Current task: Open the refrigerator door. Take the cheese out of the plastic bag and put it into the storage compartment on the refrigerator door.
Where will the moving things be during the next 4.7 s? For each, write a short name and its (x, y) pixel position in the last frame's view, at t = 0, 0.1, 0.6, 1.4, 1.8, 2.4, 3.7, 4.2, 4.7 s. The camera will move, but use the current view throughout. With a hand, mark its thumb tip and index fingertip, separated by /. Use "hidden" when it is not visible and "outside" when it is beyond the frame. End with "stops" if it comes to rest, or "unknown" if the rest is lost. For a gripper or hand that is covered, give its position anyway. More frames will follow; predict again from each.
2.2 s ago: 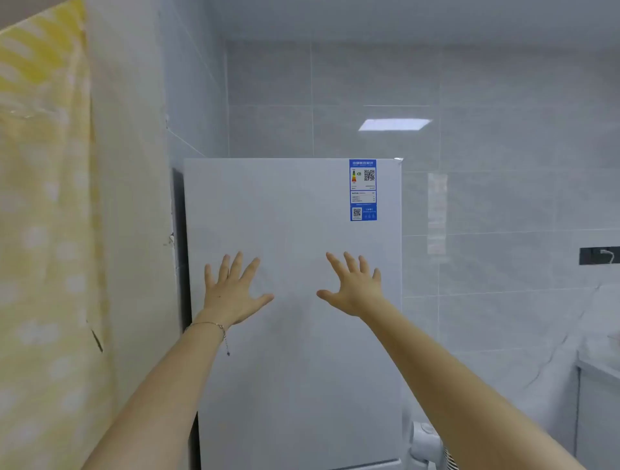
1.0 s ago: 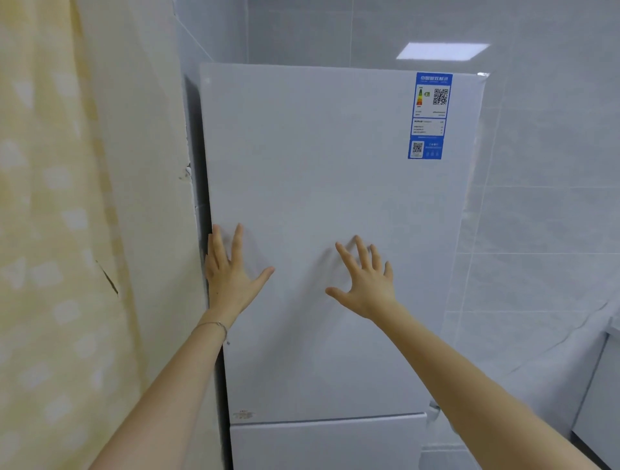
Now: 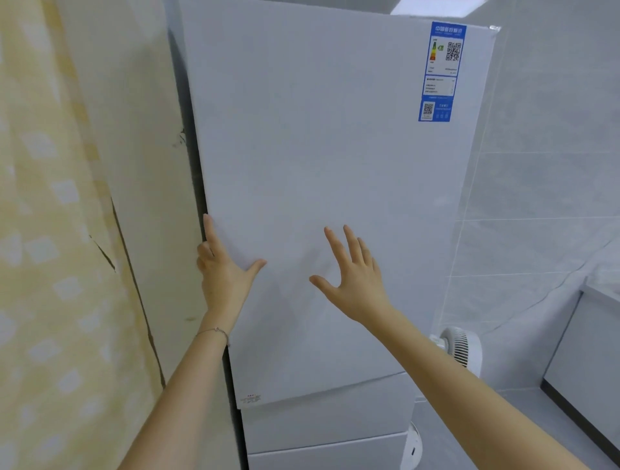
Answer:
white refrigerator door: (334, 215) (338, 217) (413, 257) outside outside outside outside outside hidden
left hand: (266, 260)/(206, 218) (265, 264)/(203, 234) (294, 320)/(278, 291) outside outside outside/(614, 332) unknown
right hand: (312, 273)/(329, 226) (304, 275)/(322, 226) (343, 369)/(379, 272) outside outside outside unknown

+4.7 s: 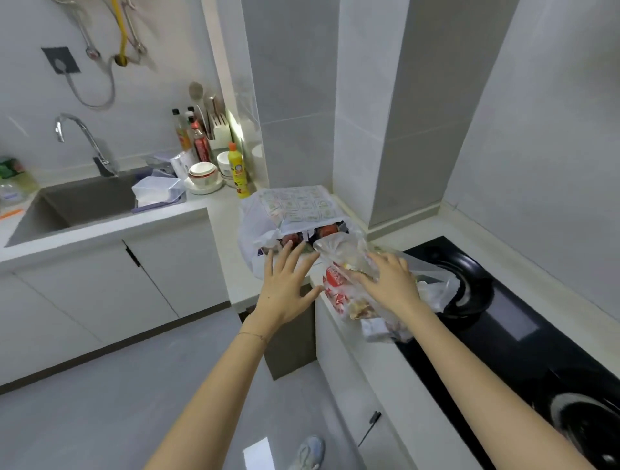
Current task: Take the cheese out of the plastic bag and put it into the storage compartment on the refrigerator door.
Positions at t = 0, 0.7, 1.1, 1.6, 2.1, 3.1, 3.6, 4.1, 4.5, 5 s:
clear plastic bag with red print: (383, 289) (381, 285) (385, 292) (385, 284) (377, 284) (375, 276) (371, 278) (374, 275) (374, 277) (380, 278)
left hand: (324, 283)/(319, 251) (368, 254)/(375, 233) (364, 246)/(368, 246) (389, 258)/(402, 251) (368, 252)/(367, 250) (365, 272)/(371, 263) (345, 283)/(358, 250) (365, 258)/(372, 242) (371, 255)/(374, 249) (368, 264)/(367, 251)
right hand: (355, 270)/(368, 249) (387, 268)/(402, 250) (407, 280)/(413, 263) (422, 249)/(423, 254) (406, 248)/(415, 241) (382, 282)/(402, 250) (378, 301)/(399, 270) (379, 266)/(387, 251) (388, 264)/(397, 252) (391, 263)/(393, 260)

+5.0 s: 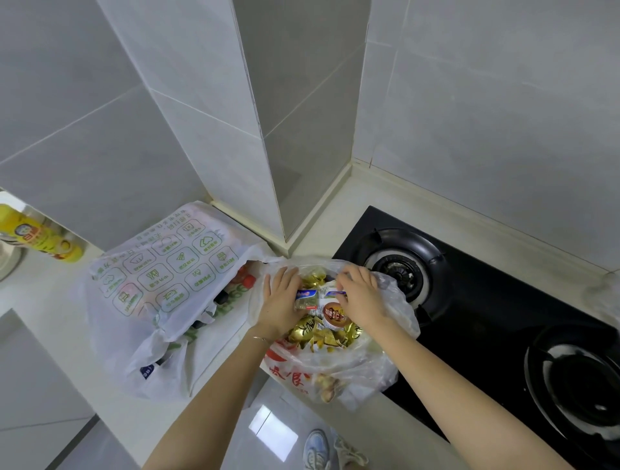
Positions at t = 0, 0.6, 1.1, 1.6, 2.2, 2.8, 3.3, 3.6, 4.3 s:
small blue-labeled cheese pack: (306, 298) (289, 290) (248, 366) outside hidden hidden hidden hidden hidden
small blue-labeled cheese pack: (336, 294) (322, 288) (301, 350) outside hidden hidden hidden hidden hidden
left hand: (310, 306)/(300, 285) (300, 303)/(278, 288) (252, 377)/(246, 365) outside unknown
right hand: (339, 294)/(339, 288) (324, 295)/(327, 281) (300, 358)/(296, 354) outside unknown

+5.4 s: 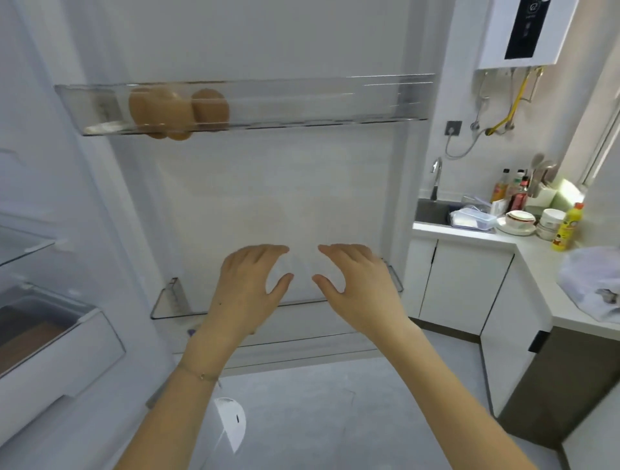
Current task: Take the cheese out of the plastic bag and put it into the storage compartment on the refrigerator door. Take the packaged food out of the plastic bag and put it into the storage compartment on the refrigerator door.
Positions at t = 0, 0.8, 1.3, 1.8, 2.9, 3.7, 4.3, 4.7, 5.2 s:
left hand: (290, 271)/(286, 252) outside outside outside outside outside outside outside outside
right hand: (316, 272)/(322, 246) outside outside outside outside outside outside outside outside

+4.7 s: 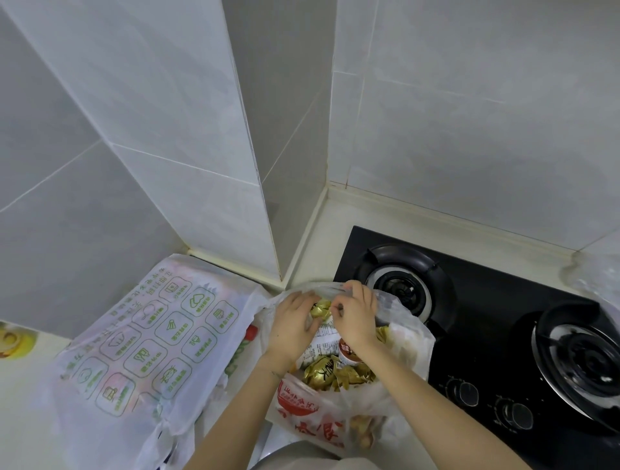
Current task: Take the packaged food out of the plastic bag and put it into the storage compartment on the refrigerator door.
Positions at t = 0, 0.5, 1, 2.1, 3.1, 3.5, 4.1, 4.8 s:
gold foil snack packet: (321, 309) (327, 306) (308, 312) (293, 302) (316, 293) (320, 331) outside hidden
cream and orange food pouch: (327, 341) (327, 341) (324, 343) (319, 337) (370, 309) (392, 331) outside hidden
left hand: (322, 319)/(318, 301) (340, 316)/(335, 299) (320, 319)/(311, 299) (308, 310)/(299, 288) (328, 295)/(327, 282) (327, 315)/(318, 301) outside unknown
right hand: (337, 310)/(333, 314) (332, 301)/(330, 302) (343, 321)/(340, 306) (327, 339)/(323, 317) (366, 308)/(378, 290) (400, 322)/(388, 301) outside unknown

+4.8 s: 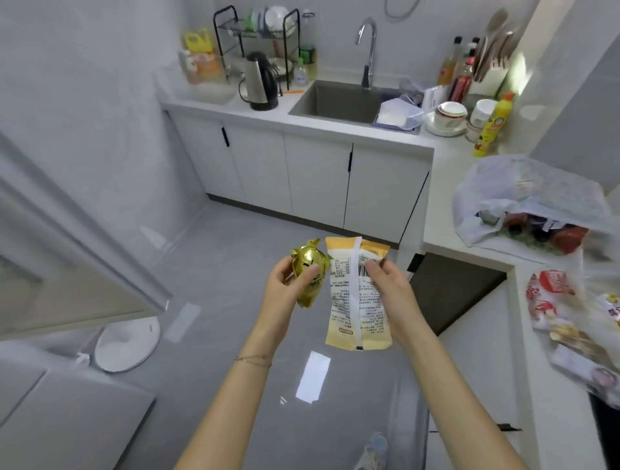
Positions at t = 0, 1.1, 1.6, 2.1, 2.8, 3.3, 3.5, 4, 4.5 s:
gold foil snack packet: (309, 270) outside outside outside outside outside outside outside outside
cream and orange food pouch: (357, 294) outside outside hidden outside outside outside outside outside
left hand: (319, 267)/(316, 259) outside outside outside outside outside outside outside outside
right hand: (364, 262)/(356, 261) outside outside outside outside outside outside outside outside

